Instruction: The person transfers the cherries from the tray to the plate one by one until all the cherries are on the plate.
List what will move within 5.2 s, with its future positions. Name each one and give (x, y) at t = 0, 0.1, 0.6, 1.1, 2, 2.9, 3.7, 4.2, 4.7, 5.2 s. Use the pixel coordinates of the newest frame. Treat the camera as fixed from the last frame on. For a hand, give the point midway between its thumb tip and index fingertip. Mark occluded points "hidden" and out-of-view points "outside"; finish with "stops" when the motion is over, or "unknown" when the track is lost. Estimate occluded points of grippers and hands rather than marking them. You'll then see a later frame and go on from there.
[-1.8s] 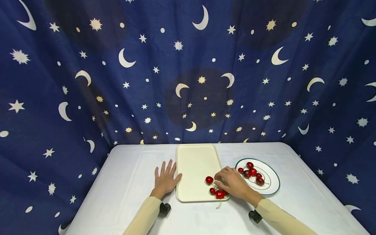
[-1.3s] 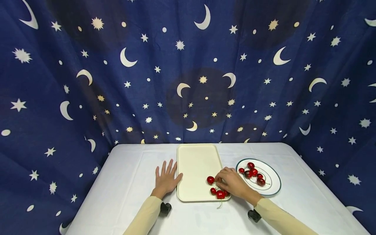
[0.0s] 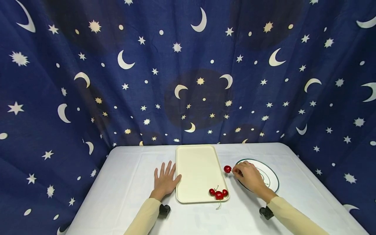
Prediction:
red cherry: (227, 169) (230, 168) (238, 168) (242, 169) hidden (243, 168) (243, 168) (243, 168) hidden hidden
red cherry: (211, 192) (211, 192) (211, 192) (211, 192) (211, 192) (211, 192) (212, 190) (210, 184) (220, 172) (232, 165)
right hand: (240, 173) (242, 172) (251, 172) (255, 173) (246, 170) (222, 178) (214, 191) (213, 184) (224, 173) (235, 166)

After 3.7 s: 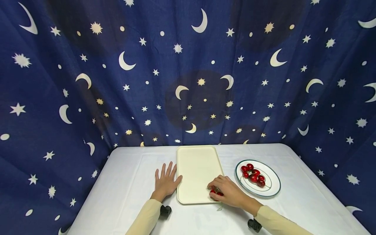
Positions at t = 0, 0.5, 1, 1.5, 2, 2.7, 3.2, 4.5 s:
red cherry: (213, 191) (211, 185) (221, 173) (233, 166) (240, 167) hidden hidden (241, 170)
right hand: (215, 192) (214, 185) (225, 174) (237, 167) (244, 168) (240, 167) (226, 174) (222, 196)

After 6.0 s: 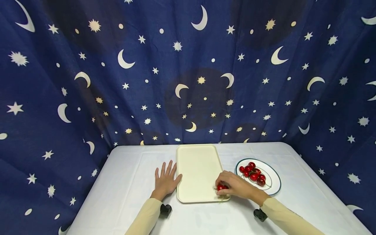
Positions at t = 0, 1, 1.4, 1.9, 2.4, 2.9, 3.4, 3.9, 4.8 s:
red cherry: (220, 187) (239, 166) (242, 166) (244, 167) hidden hidden hidden hidden hidden
right hand: (223, 191) (241, 167) (245, 166) (247, 167) (239, 166) (224, 178) (222, 193) (222, 193) (221, 189)

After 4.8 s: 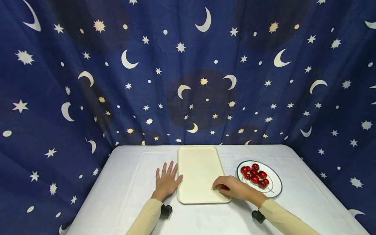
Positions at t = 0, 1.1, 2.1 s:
red cherry: (224, 187) (231, 172) (250, 168)
right hand: (222, 190) (232, 172) (254, 167)

